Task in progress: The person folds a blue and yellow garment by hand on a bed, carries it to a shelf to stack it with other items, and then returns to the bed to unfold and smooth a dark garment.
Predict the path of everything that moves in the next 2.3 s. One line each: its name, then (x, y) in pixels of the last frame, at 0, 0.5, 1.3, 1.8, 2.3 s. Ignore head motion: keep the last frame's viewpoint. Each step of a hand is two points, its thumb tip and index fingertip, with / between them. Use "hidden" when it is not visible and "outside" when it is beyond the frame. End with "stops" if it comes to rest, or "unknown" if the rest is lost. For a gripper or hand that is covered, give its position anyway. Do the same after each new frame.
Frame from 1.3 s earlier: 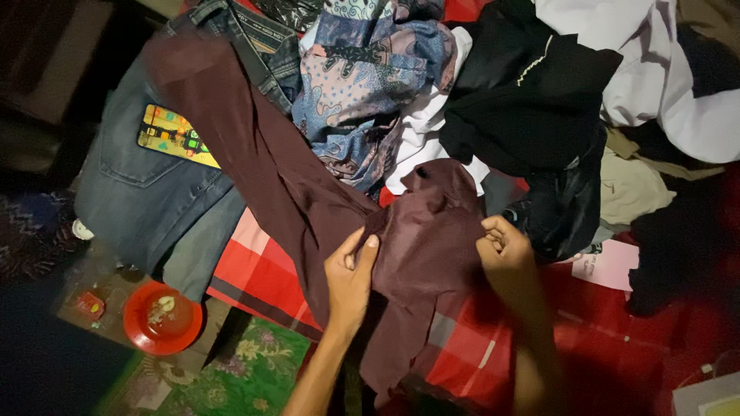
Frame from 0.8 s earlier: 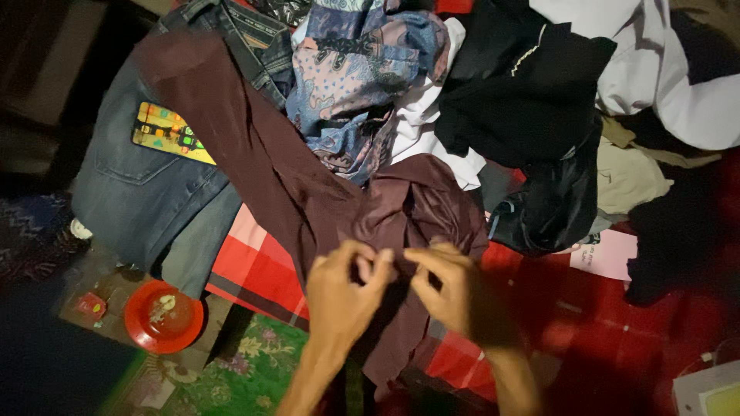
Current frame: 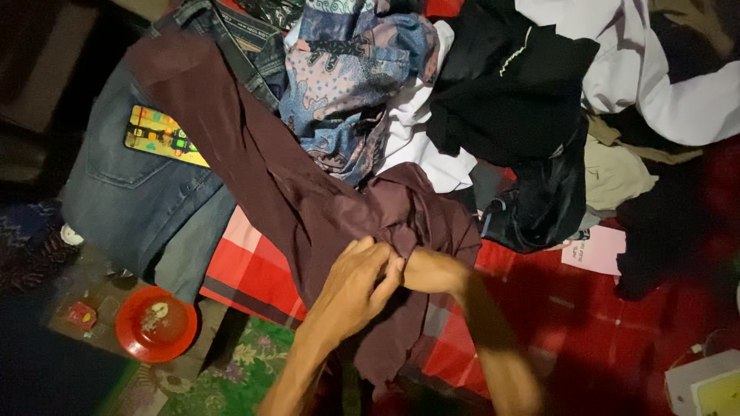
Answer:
left hand: (400, 264)/(389, 267) (402, 250)/(394, 249) (329, 226)/(324, 206) (385, 181)/(364, 167) (315, 199)/(303, 183)
right hand: (391, 264)/(389, 262) (403, 282)/(396, 278) (411, 245)/(424, 219) (484, 202)/(485, 192) (479, 229)/(471, 222)

